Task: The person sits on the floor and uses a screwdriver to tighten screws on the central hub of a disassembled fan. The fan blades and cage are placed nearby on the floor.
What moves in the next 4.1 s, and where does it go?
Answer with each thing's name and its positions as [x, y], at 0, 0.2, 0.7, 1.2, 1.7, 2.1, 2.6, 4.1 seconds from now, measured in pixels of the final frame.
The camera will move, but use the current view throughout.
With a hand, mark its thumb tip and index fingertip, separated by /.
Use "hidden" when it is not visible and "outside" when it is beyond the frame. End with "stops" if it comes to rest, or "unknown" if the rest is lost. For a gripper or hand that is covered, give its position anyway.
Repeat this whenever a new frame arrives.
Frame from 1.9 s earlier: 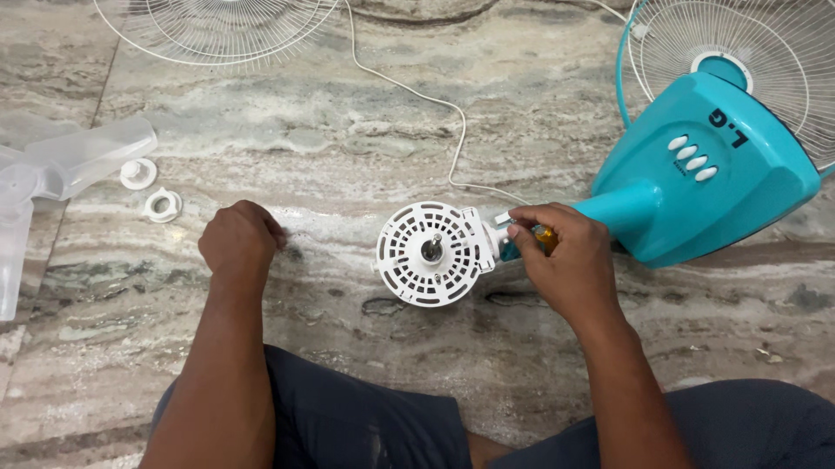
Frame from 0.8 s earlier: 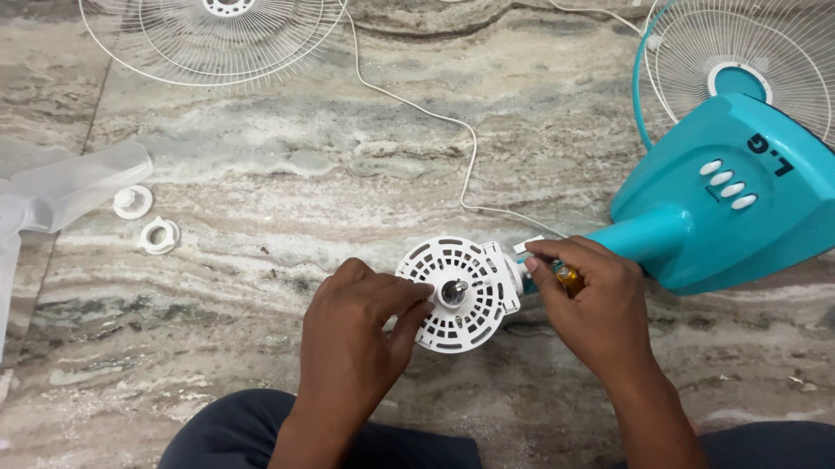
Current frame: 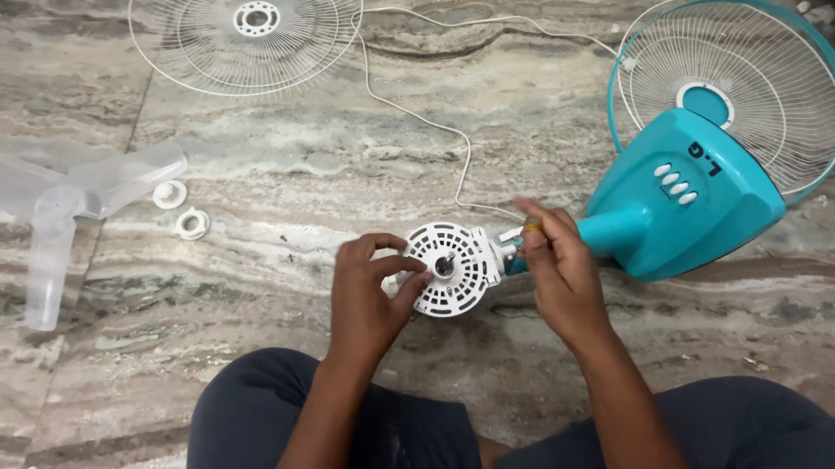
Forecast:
yellow-handled screwdriver: [532, 228] [523, 255] [502, 265] [528, 263] [534, 297] [461, 312] [459, 301] [429, 318]
teal fan body with white motor hub: [603, 233] [608, 236] [608, 254] [607, 246] [602, 236] [591, 242] [587, 242] [581, 241]
left hand: [422, 280]/[417, 267] [424, 283]/[422, 266] [429, 296]/[429, 277] [424, 298]/[426, 278] [435, 308]/[432, 286] [429, 306]/[429, 285] [426, 308]/[430, 285] [424, 314]/[429, 291]
right hand: [520, 233]/[514, 203] [504, 263]/[501, 244] [465, 264]/[479, 259] [480, 267]/[510, 254] [504, 301]/[518, 276] [440, 309]/[448, 293] [433, 299]/[450, 286] [434, 315]/[437, 303]

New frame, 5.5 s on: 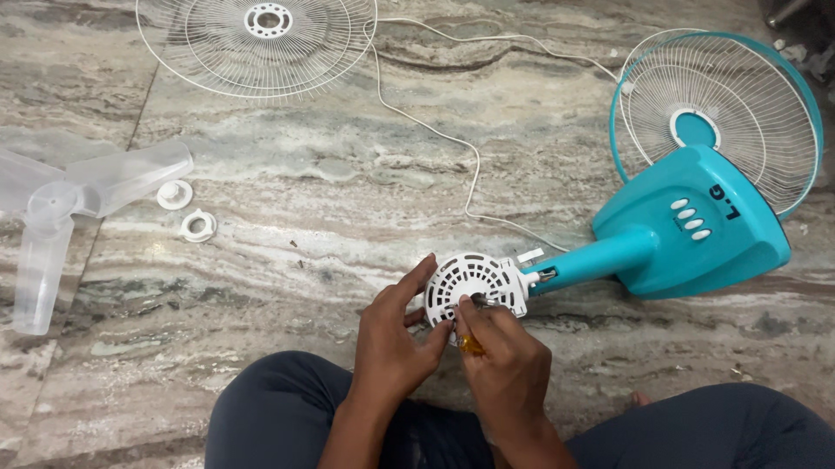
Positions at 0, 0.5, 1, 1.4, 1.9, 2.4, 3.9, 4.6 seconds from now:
yellow-handled screwdriver: [470, 344] [464, 354] [466, 351] [463, 349] [465, 351] [464, 348] [454, 331] [448, 329]

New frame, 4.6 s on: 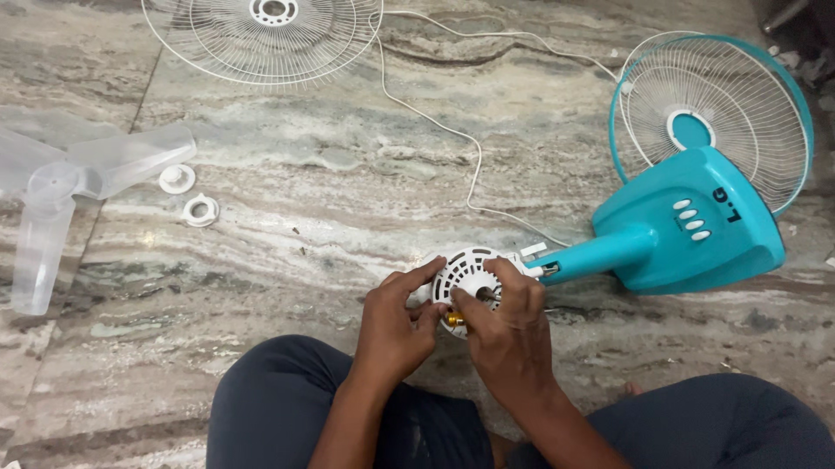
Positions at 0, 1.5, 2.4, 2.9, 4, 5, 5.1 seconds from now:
yellow-handled screwdriver: [454, 318] [452, 306] [477, 268] [460, 277] [452, 281] [460, 248] [479, 226]
teal fan body with white motor hub: [604, 251] [611, 258] [625, 248] [615, 255] stops
left hand: [441, 308]/[445, 257] [441, 305]/[443, 258] [444, 304]/[445, 259] [444, 304]/[444, 260] [443, 301]/[442, 262] [453, 298]/[440, 257] [454, 297]/[441, 256]
right hand: [468, 311]/[456, 294] [466, 310]/[472, 301] [478, 292]/[476, 272] [467, 299]/[463, 275] [465, 299]/[460, 277] [455, 265]/[456, 246] [469, 246]/[468, 223]

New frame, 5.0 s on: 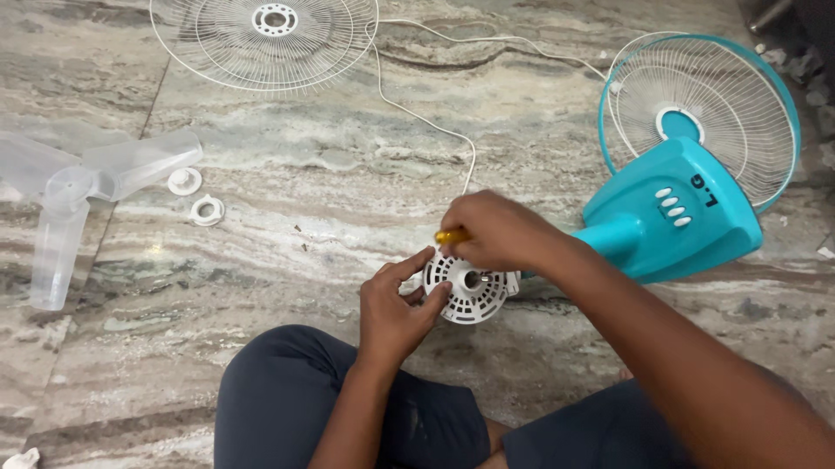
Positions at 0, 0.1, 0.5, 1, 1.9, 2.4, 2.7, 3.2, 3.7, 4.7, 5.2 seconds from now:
yellow-handled screwdriver: [451, 237] [468, 213] [547, 267] [501, 308] [491, 293] [473, 283] [472, 278] [461, 284] [465, 279] [479, 276] [477, 276]
left hand: [445, 285]/[433, 245] [447, 284]/[433, 245] [443, 281]/[430, 244] [446, 277]/[431, 241] [426, 281]/[432, 240] [442, 288]/[432, 248] [465, 292]/[446, 262] [452, 292]/[448, 265] [459, 291]/[450, 263] [445, 286]/[450, 258] [443, 286]/[450, 258]
right hand: [447, 253]/[449, 235] [458, 232]/[458, 210] [530, 276]/[545, 253] [490, 313]/[506, 294] [487, 299]/[492, 277] [474, 295]/[475, 269] [464, 291]/[474, 262] [450, 300]/[461, 272] [476, 288]/[477, 267] [492, 285]/[493, 265] [488, 284]/[490, 264]

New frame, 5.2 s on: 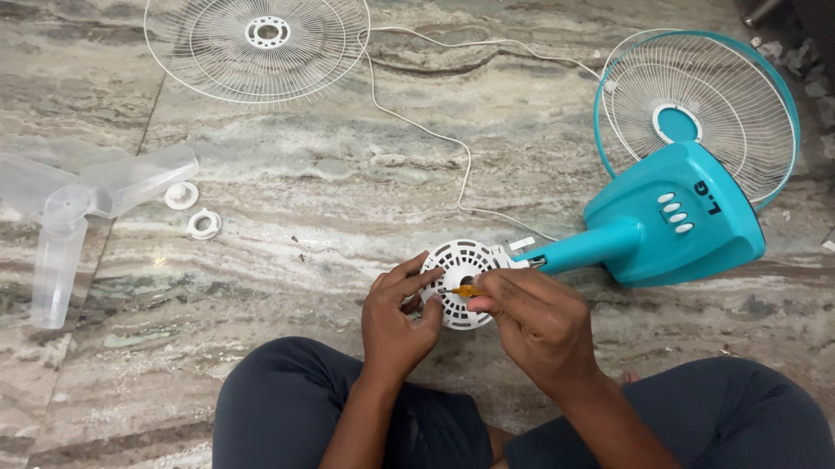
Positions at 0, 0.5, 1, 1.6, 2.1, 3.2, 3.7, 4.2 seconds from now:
right hand: [478, 298]/[479, 278] [478, 303]/[477, 282] [485, 308]/[475, 284] [482, 297]/[489, 278] [483, 296]/[485, 275] [470, 298]/[465, 283] [456, 297]/[472, 259] [472, 301]/[497, 294]

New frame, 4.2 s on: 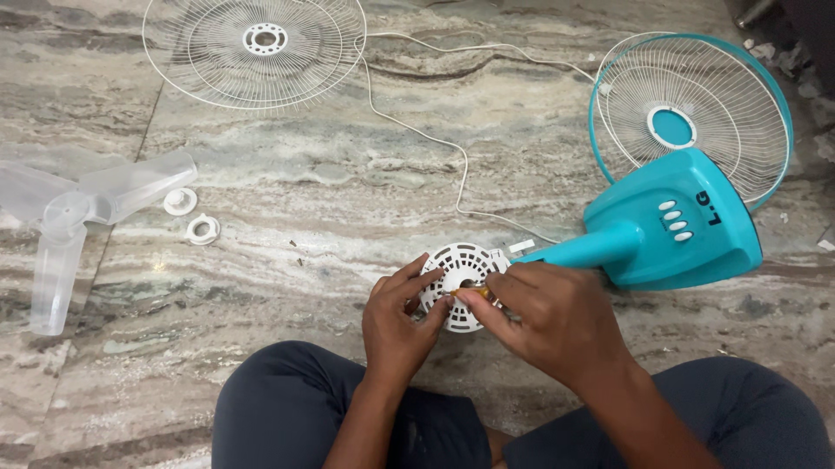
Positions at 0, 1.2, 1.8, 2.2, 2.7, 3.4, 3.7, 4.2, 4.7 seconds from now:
right hand: [471, 304]/[496, 297] [457, 306]/[467, 277] [449, 298]/[461, 269] [464, 299]/[481, 294] [456, 293]/[472, 261] [447, 301]/[478, 302] [448, 290]/[458, 269] [496, 305]/[468, 283] [454, 297]/[488, 306]

